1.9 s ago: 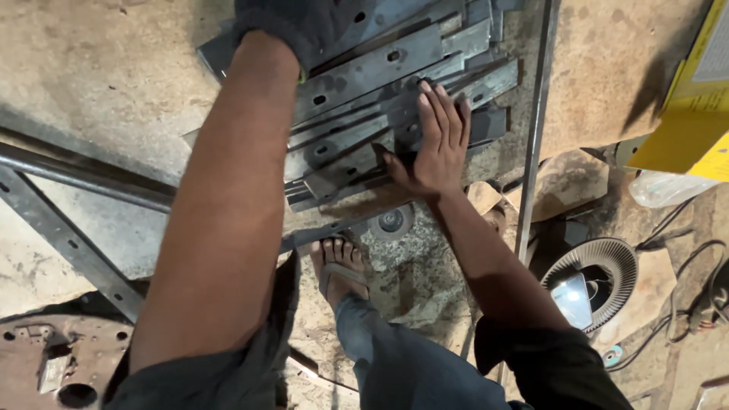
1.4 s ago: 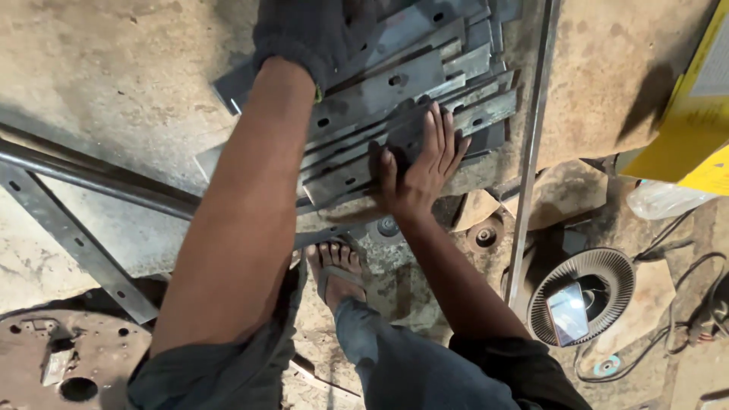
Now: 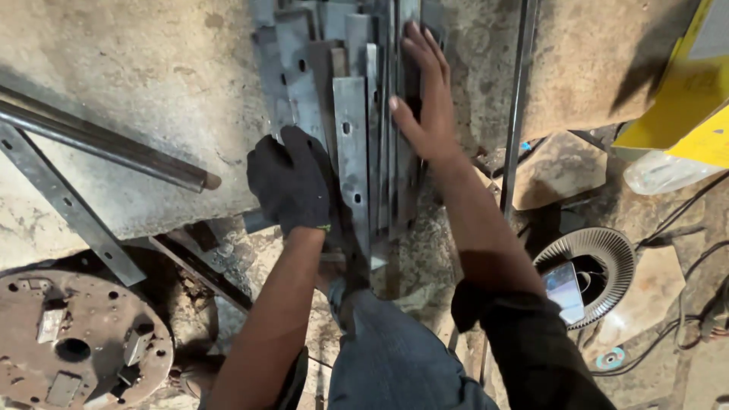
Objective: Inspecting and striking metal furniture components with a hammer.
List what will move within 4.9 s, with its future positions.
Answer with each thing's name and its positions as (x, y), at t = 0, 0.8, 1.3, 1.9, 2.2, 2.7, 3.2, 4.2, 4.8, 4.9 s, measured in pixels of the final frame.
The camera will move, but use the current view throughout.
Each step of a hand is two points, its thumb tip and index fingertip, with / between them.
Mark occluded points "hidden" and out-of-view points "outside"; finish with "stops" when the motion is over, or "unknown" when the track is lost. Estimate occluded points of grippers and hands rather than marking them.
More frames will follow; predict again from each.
pile of slotted metal strips: (347, 114) (358, 131) (369, 142) (388, 139) (399, 139) (388, 147) (395, 149) (410, 153) (401, 157) (401, 158)
left hand: (290, 126)/(286, 151) (300, 208)/(278, 217) (328, 208)/(341, 213) (371, 221)/(355, 213) (390, 202)/(379, 209) (374, 204)/(318, 169) (411, 191)/(344, 142) (378, 241)/(378, 208) (402, 236)/(395, 214) (402, 238)/(392, 214)
right hand: (392, 99)/(411, 42) (450, 197)/(447, 188) (445, 200)/(448, 205) (472, 185)/(477, 187) (458, 165)/(509, 125) (447, 165)/(494, 114) (458, 134)/(484, 78) (393, 247)/(454, 213) (409, 226)/(443, 187) (410, 226)/(443, 185)

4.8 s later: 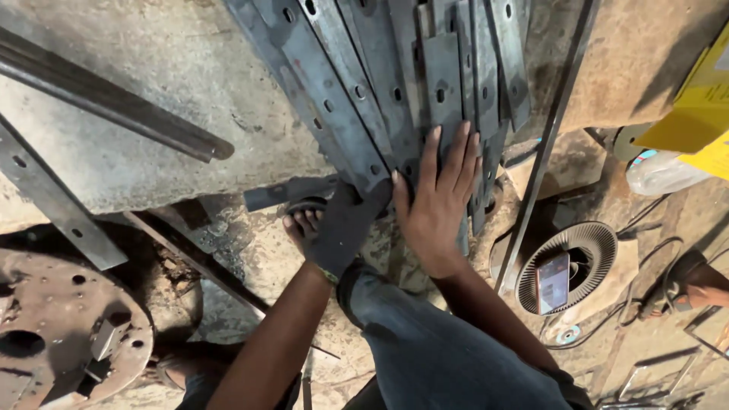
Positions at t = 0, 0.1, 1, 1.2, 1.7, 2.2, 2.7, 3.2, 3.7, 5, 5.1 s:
pile of slotted metal strips: (399, 91) (399, 92) (386, 80) (387, 83) (398, 98) (394, 117) stops
blue-headed hammer: (91, 105) (91, 105) (91, 105) (91, 105) (91, 105) (91, 105) (91, 105) (91, 105) (72, 142) outside outside
flat slotted metal strip: (34, 182) (34, 182) (34, 182) (34, 182) (34, 182) (34, 182) (34, 182) (34, 182) (71, 201) (168, 220) (170, 220)
long rusty metal bar: (211, 271) (211, 271) (211, 271) (211, 271) (211, 271) (211, 271) (211, 271) (211, 271) (211, 271) (242, 280) (225, 275)
left hand: (386, 185)/(377, 164) (388, 186)/(376, 163) (347, 156)/(327, 160) (350, 149)/(326, 156) (344, 212)/(323, 187) (222, 305)/(216, 296) (204, 330)/(205, 324) (117, 312)/(114, 305) (138, 258)/(154, 246) (234, 278)/(241, 272) (230, 283)/(227, 284)
right hand: (396, 173)/(438, 130) (398, 173)/(438, 128) (409, 141)/(443, 90) (416, 131)/(440, 80) (438, 79)/(459, 23) (482, 143)/(522, 97) (116, 298)/(149, 246) (182, 200)/(145, 176) (154, 121)/(132, 80) (206, 251)/(193, 212) (218, 245)/(205, 203)

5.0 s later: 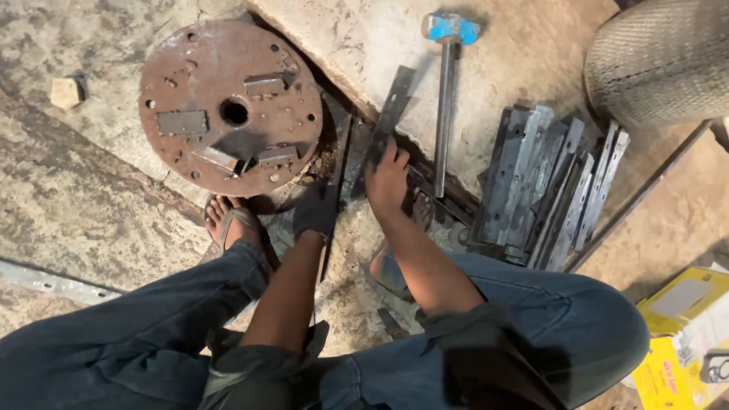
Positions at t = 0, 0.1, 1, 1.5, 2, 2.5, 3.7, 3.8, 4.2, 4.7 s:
flat slotted metal strip: (384, 128) (376, 129) (405, 97) (553, 124) (600, 119) (602, 105) (583, 113) (584, 120) (482, 97) (415, 149)
long rusty metal bar: (334, 199) (333, 186) (361, 170) (550, 229) outside outside (675, 225) (659, 220) (488, 175) (363, 198)
left hand: (341, 192)/(335, 195) (338, 192)/(323, 193) (357, 184)/(354, 172) (473, 212)/(476, 156) (521, 221)/(530, 154) (548, 211)/(561, 134) (529, 204)/(536, 145) (526, 205)/(532, 148) (476, 154)/(467, 126) (367, 200)/(355, 197)
right hand: (365, 161)/(393, 138) (370, 166)/(396, 141) (387, 116)/(400, 108) (552, 219)/(537, 137) (654, 240)/(575, 128) (678, 207)/(622, 95) (647, 198)/(576, 110) (642, 200)/(570, 116) (475, 126)/(486, 100) (402, 145)/(421, 141)

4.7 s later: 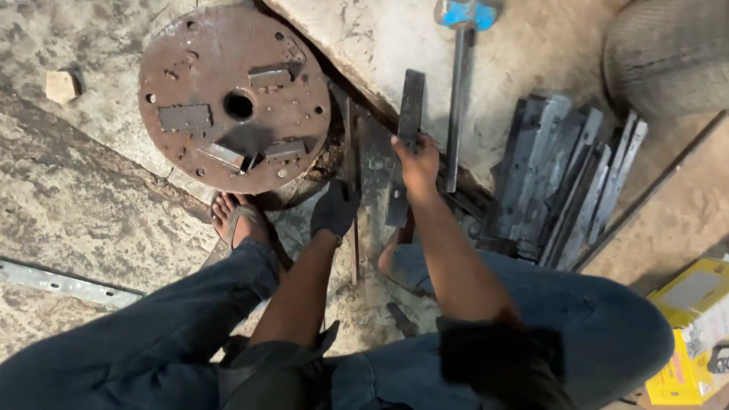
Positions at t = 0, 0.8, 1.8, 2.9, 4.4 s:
blue-headed hammer: (459, 91) (427, 78) (398, 87) (448, 89) (459, 116)
flat slotted metal strip: (407, 142) (385, 86) (387, 102) (387, 101) (393, 122)
long rusty metal bar: (353, 191) (334, 173) stops
left hand: (357, 194)/(345, 190) (371, 127)/(382, 143) (375, 138)/(378, 152) (369, 149)/(372, 173) (381, 192)/(377, 206)
right hand: (394, 138)/(413, 134) (442, 123)/(453, 129) (409, 122)/(418, 126) (445, 106)/(461, 115) (379, 145)/(396, 138)

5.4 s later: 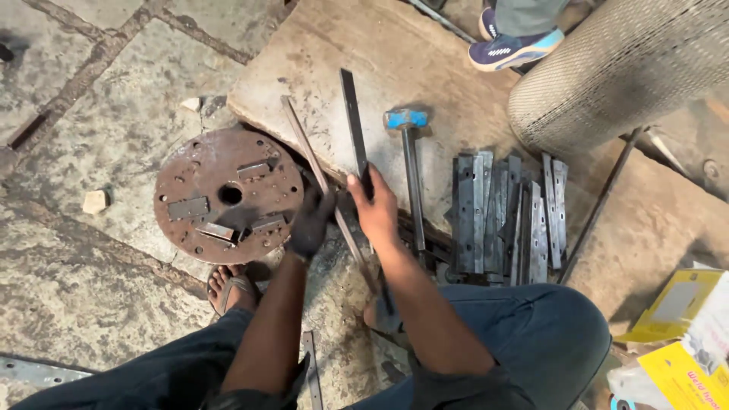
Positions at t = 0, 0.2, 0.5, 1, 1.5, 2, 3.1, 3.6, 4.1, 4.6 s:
flat slotted metal strip: (362, 165) (360, 148) (371, 131) (373, 131) (370, 144) (369, 146) (365, 147) (365, 143) (363, 129) (366, 132)
long rusty metal bar: (327, 191) (317, 159) (327, 186) (304, 198) (252, 223) (253, 228) (266, 220) (261, 214) (241, 192) (243, 186)
left hand: (332, 197)/(336, 198) (325, 142)/(330, 134) (354, 134)/(348, 110) (352, 134)/(347, 103) (340, 131)/(336, 98) (339, 129)/(336, 99) (340, 128)/(337, 103) (338, 126)/(338, 104) stops
right hand: (351, 178)/(363, 164) (354, 179)/(363, 158) (364, 177)/(362, 153) (381, 166)/(361, 180) (379, 164)/(356, 171) (379, 163)/(355, 172) (376, 162)/(357, 177) stops

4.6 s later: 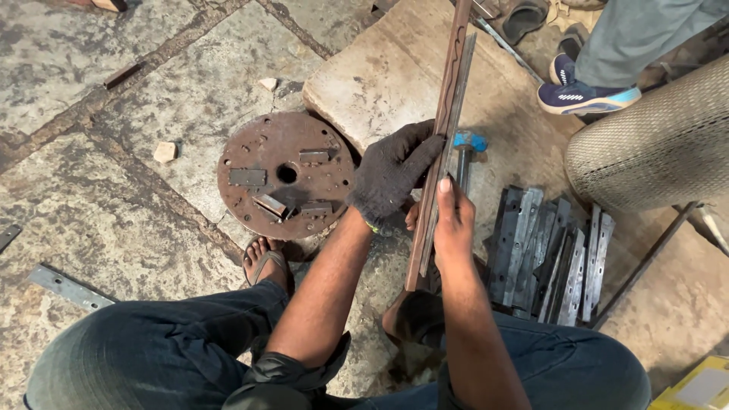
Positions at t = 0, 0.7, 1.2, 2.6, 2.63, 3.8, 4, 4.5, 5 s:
blue-headed hammer: (464, 167) (464, 167) (464, 167) (464, 167) (464, 167) (464, 167) (464, 167) (464, 167) (428, 150)
flat slotted metal strip: (449, 154) (451, 151) (452, 153) (458, 157) (458, 157) (413, 199) (411, 201) (408, 184) (401, 184)
long rusty metal bar: (436, 148) (440, 153) (441, 155) (443, 160) (443, 160) (374, 215) (375, 228) (384, 243) (369, 235)
left hand: (439, 142)/(436, 127) (443, 142)/(438, 128) (442, 141)/(439, 127) (444, 152)/(443, 123) (444, 152)/(443, 122) (379, 220)/(372, 214) (379, 235)/(372, 234) (395, 213)/(380, 213) (372, 219)/(368, 229)
right hand: (447, 182)/(426, 192) (450, 184)/(427, 189) (453, 184)/(429, 195) (455, 188)/(434, 195) (455, 188)/(434, 196) (405, 205)/(415, 207) (400, 203)/(414, 205) (425, 193)/(436, 191) (444, 204)/(459, 206)

